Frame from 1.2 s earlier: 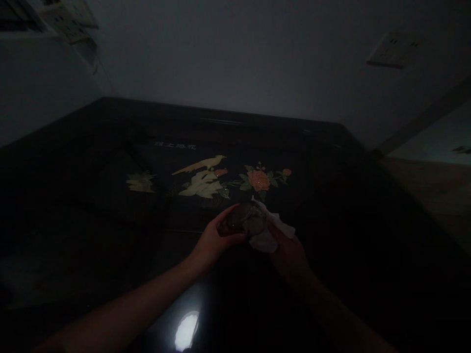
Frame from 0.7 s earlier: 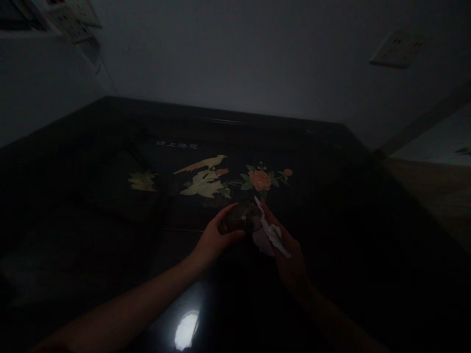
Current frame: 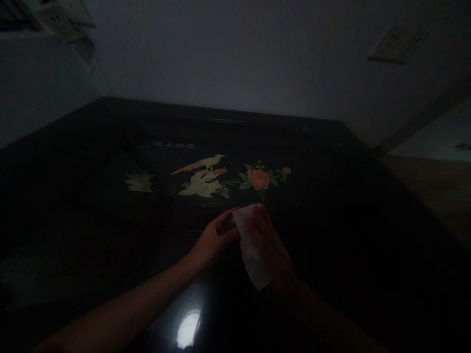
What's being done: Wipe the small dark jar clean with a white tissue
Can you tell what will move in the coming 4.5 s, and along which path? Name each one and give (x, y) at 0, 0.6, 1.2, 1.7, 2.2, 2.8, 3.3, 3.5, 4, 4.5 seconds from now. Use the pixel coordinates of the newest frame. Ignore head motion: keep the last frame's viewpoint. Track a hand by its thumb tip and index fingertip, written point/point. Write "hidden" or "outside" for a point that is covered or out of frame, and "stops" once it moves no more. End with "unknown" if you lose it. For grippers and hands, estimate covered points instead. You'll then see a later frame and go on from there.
small dark glass jar: (231, 223) (241, 221) (228, 224) (231, 225) (242, 223) (225, 226) (239, 222) (241, 220) (241, 221) (229, 222)
white tissue: (252, 245) (266, 226) (251, 243) (256, 243) (269, 225) (249, 247) (268, 229) (269, 225) (271, 226) (251, 233)
left hand: (245, 230)/(243, 209) (246, 236)/(244, 208) (246, 230)/(240, 206) (248, 237)/(242, 206) (247, 242)/(245, 209) (247, 236)/(242, 208) stops
right hand: (254, 249)/(251, 224) (264, 227)/(258, 207) (257, 249)/(245, 228) (262, 246)/(251, 219) (266, 225)/(257, 209) (256, 256)/(244, 230) (265, 234)/(260, 205) (268, 220)/(258, 204) (267, 230)/(261, 208) (258, 248)/(246, 226)

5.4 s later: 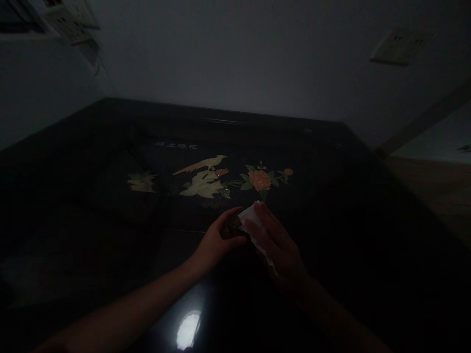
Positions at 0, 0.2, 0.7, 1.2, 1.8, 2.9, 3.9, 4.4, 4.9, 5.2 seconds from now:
small dark glass jar: (234, 224) (230, 226) (245, 224) (242, 224) (239, 224) (231, 222) (243, 222) (230, 223) (236, 226) (245, 224)
white tissue: (255, 229) (251, 228) (270, 228) (267, 229) (262, 227) (250, 228) (268, 232) (250, 227) (257, 224) (269, 228)
left hand: (249, 240)/(244, 209) (251, 240)/(245, 209) (247, 237)/(243, 210) (248, 238)/(244, 210) (248, 239)/(245, 209) (244, 224)/(245, 214) (244, 234)/(244, 213) (244, 229)/(243, 217) (248, 236)/(243, 218) (248, 244)/(244, 216)
right hand: (259, 243)/(250, 223) (254, 247)/(243, 229) (274, 220)/(258, 206) (267, 236)/(258, 211) (263, 238)/(256, 214) (249, 249)/(242, 229) (270, 236)/(265, 210) (253, 250)/(244, 230) (261, 243)/(255, 219) (272, 222)/(258, 207)

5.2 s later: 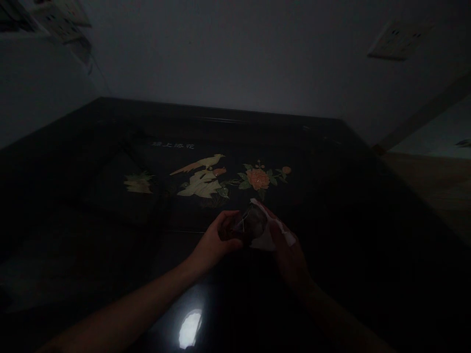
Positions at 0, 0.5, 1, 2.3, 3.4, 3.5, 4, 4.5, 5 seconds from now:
small dark glass jar: (244, 224) (242, 223) (229, 224) (237, 227) (243, 222) (243, 221) (244, 220) (245, 219) (240, 220)
white tissue: (268, 227) (269, 230) (248, 229) (255, 230) (270, 229) (269, 230) (272, 233) (265, 228) (263, 231)
left hand: (246, 244)/(242, 216) (246, 242)/(240, 213) (246, 238)/(238, 213) (250, 248)/(241, 216) (247, 240)/(238, 204) (245, 237)/(236, 205) (243, 230)/(236, 208) (240, 227)/(247, 216) (232, 220)/(245, 215)
right hand: (270, 221)/(257, 206) (271, 227)/(259, 207) (252, 252)/(243, 231) (260, 249)/(252, 221) (276, 217)/(259, 205) (276, 218)/(260, 206) (279, 225)/(265, 206) (268, 231)/(263, 205) (264, 239)/(255, 212)

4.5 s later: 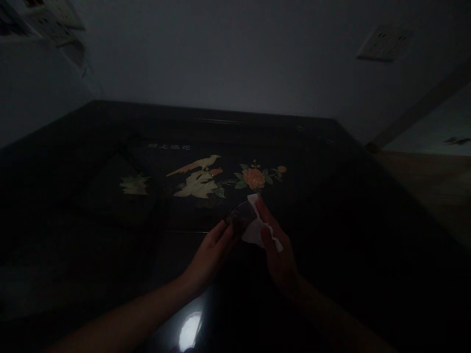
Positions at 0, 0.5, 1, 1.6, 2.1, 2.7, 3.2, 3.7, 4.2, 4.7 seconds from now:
small dark glass jar: (240, 217) (235, 218) (237, 216) (235, 211) (237, 218) (222, 226) (237, 221) (235, 221) (221, 228) (238, 225)
white tissue: (259, 225) (256, 227) (262, 230) (264, 219) (262, 226) (242, 224) (261, 225) (259, 230) (242, 224) (264, 229)
left hand: (235, 224)/(242, 214) (227, 218)/(240, 213) (232, 226)/(239, 210) (228, 218)/(239, 211) (241, 233)/(237, 209) (242, 236)/(235, 217) (243, 239)/(235, 213) (244, 238)/(236, 207) (241, 237)/(239, 216) (244, 246)/(239, 211)
right hand: (261, 228)/(256, 203) (257, 235)/(249, 209) (263, 227)/(255, 204) (277, 212)/(259, 205) (265, 224)/(254, 203) (248, 250)/(237, 228) (265, 219)/(252, 205) (260, 229)/(253, 204) (247, 249)/(236, 227) (263, 224)/(253, 205)

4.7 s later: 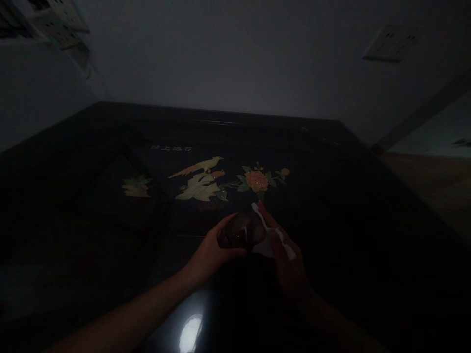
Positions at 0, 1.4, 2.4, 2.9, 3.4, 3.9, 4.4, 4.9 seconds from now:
small dark glass jar: (242, 230) (232, 231) (245, 234) (229, 238) (243, 233) (246, 234) (239, 235) (234, 232)
white tissue: (269, 236) (253, 231) (272, 234) (248, 235) (268, 230) (271, 228) (260, 235) (255, 233)
left hand: (248, 254)/(242, 216) (247, 243)/(243, 218) (249, 260)/(247, 221) (250, 253)/(245, 221) (251, 258)/(246, 218) (252, 263)/(249, 215) (252, 258)/(248, 219) (250, 252)/(245, 218)
right hand: (269, 231)/(257, 210) (257, 249)/(252, 223) (272, 231)/(257, 211) (255, 260)/(242, 234) (269, 233)/(256, 210) (273, 216)/(256, 218) (263, 248)/(255, 221) (261, 247)/(250, 221)

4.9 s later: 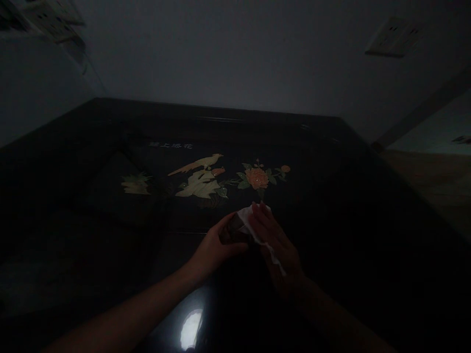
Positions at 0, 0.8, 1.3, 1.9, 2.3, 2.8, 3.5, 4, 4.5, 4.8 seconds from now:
small dark glass jar: (235, 228) (246, 228) (240, 223) (242, 225) (245, 227) (238, 228) (246, 230) (245, 229) (227, 230) (224, 233)
white tissue: (256, 229) (269, 224) (267, 233) (268, 231) (272, 230) (259, 228) (272, 224) (271, 226) (249, 230) (247, 229)
left hand: (250, 248)/(245, 215) (252, 253)/(248, 215) (246, 239)/(244, 211) (247, 241)/(242, 212) (250, 251)/(246, 215) (248, 244)/(245, 212) (252, 254)/(247, 214) (253, 253)/(246, 211) (249, 244)/(241, 211) (247, 244)/(242, 214)
right hand: (261, 244)/(251, 217) (273, 217)/(258, 209) (271, 228)/(258, 209) (271, 224)/(258, 206) (272, 223)/(258, 206) (264, 241)/(259, 215) (271, 220)/(256, 207) (272, 222)/(259, 206) (255, 252)/(245, 229) (252, 254)/(236, 233)

